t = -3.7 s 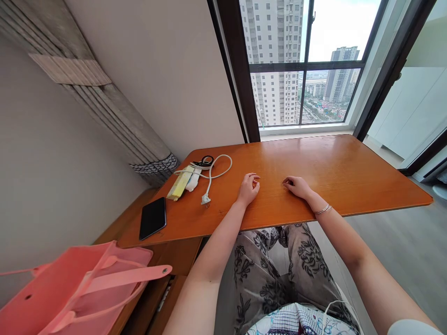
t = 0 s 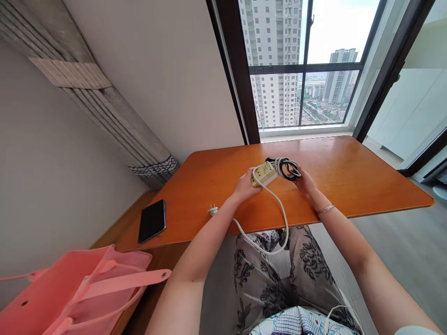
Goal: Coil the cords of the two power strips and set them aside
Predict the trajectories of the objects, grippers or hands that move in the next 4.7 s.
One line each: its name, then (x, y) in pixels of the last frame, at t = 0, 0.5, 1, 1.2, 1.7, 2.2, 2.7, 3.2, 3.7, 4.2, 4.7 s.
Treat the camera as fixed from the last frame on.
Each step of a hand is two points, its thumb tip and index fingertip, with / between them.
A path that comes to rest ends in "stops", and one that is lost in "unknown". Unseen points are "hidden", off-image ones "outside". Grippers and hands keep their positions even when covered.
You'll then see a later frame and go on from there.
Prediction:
yellowed power strip with black cord: (263, 173) (262, 174) (263, 175) (263, 175) (265, 177) (265, 176) (263, 177) (258, 174) (251, 172) (244, 170) (243, 171)
small white power strip with white cord: (270, 179) (269, 179) (270, 180) (270, 180) (272, 181) (271, 181) (267, 177) (263, 173) (259, 170) (253, 168) (253, 168)
left hand: (261, 186)/(258, 169) (260, 185)/(257, 171) (261, 186)/(258, 172) (260, 187)/(258, 172) (260, 188)/(259, 174) (259, 188)/(259, 174) (258, 186)/(257, 173) (254, 184)/(253, 171) (249, 182)/(244, 170) (246, 181)/(238, 170) (246, 182)/(238, 170)
right hand: (297, 166)/(292, 169) (287, 175)/(287, 169) (288, 176)/(290, 169) (289, 177)/(292, 170) (294, 175)/(300, 172) (303, 165)/(299, 165) (305, 166)/(306, 159) (306, 167)/(307, 166) (309, 165)/(313, 166) (312, 167)/(312, 164) (318, 170)/(315, 167)

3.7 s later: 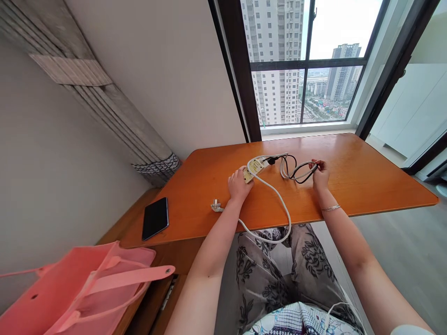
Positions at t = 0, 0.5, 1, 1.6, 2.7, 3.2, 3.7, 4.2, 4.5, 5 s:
yellowed power strip with black cord: (253, 169) (246, 168) (245, 169) (245, 169) (250, 170) (252, 170) (253, 171) (254, 171) (256, 171) (267, 168)
small white power strip with white cord: (261, 167) (255, 166) (255, 166) (255, 166) (258, 167) hidden hidden hidden hidden (254, 174)
left hand: (251, 180)/(246, 168) (248, 179)/(240, 167) (248, 180)/(239, 167) (249, 180)/(240, 168) (251, 180)/(244, 169) (252, 182)/(246, 169) (254, 181)/(246, 169) (255, 181)/(247, 171) (260, 179)/(255, 166) (249, 172)/(251, 169)
right hand: (312, 163)/(316, 164) (314, 165)/(314, 162) (320, 168)/(317, 165) (316, 164)/(312, 164) (294, 171)/(294, 172) (259, 164)/(264, 164) (257, 166)/(261, 165) (259, 167)/(261, 167) (259, 166)/(261, 167) (278, 156)/(279, 156)

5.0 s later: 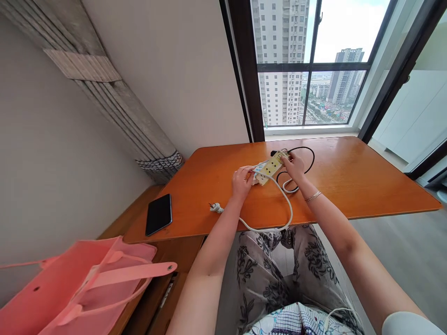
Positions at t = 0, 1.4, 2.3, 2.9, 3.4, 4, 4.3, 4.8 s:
yellowed power strip with black cord: (271, 167) (343, 178) (364, 196) (404, 211) (426, 204) (298, 203) (292, 200) (288, 218)
left hand: (253, 171)/(255, 169) (272, 228)/(272, 226) (284, 213)/(278, 206) (291, 187)/(295, 185) (295, 185)/(288, 185) (313, 176)/(316, 171) (307, 173)/(304, 180) (292, 183)/(298, 175)
right hand: (282, 156)/(283, 156) (365, 159)/(359, 162) (388, 173)/(372, 162) (443, 179)/(414, 162) outside/(438, 149) (305, 189)/(305, 163) (304, 187)/(307, 163) (308, 171)/(303, 163)

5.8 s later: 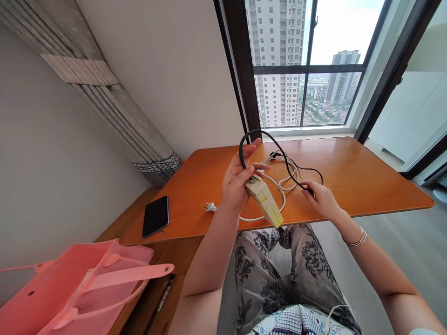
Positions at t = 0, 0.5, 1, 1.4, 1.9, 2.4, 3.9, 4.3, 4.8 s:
yellowed power strip with black cord: (265, 200) (275, 201) (284, 208) (277, 217) (274, 225) (265, 230) (276, 231) (264, 266) (273, 249)
left hand: (255, 167)/(256, 149) (282, 177)/(288, 161) (288, 178)/(300, 176) (279, 177)/(278, 188) (259, 170)/(261, 185) (251, 173)/(249, 188) (287, 198)/(286, 206) (285, 196)/(284, 209) (283, 191)/(281, 202)
right hand: (303, 190)/(298, 185) (299, 196)/(293, 193) (297, 182)/(290, 177) (296, 168)/(297, 154) (297, 155)/(297, 161) (322, 133)/(316, 137) (288, 205)/(287, 202) (290, 197)/(284, 178) (303, 190)/(287, 192)

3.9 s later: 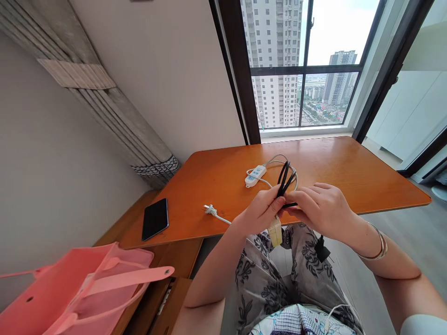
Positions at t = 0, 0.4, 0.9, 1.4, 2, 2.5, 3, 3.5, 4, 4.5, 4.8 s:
yellowed power strip with black cord: (275, 231) (263, 265) (273, 249) (277, 239) (277, 243) (277, 249) (279, 223) (283, 250) (282, 248) (281, 227) (281, 230)
left hand: (285, 197)/(285, 206) (283, 196)/(282, 209) (281, 191)/(280, 202) (289, 198)/(291, 204) (285, 195)/(283, 208) (259, 176)/(255, 195) (257, 174)/(259, 193) (260, 186)/(261, 203) (260, 178)/(260, 199) (260, 188)/(262, 200) (268, 197)/(274, 205)
right hand: (287, 205)/(286, 202) (289, 197)/(283, 178) (302, 189)/(286, 192) (291, 196)/(285, 187) (287, 191)/(287, 195) (295, 191)/(289, 192) (292, 207)/(289, 188) (291, 190)/(292, 186) (293, 186)/(291, 182) (291, 201)/(287, 185) (287, 202)/(289, 189)

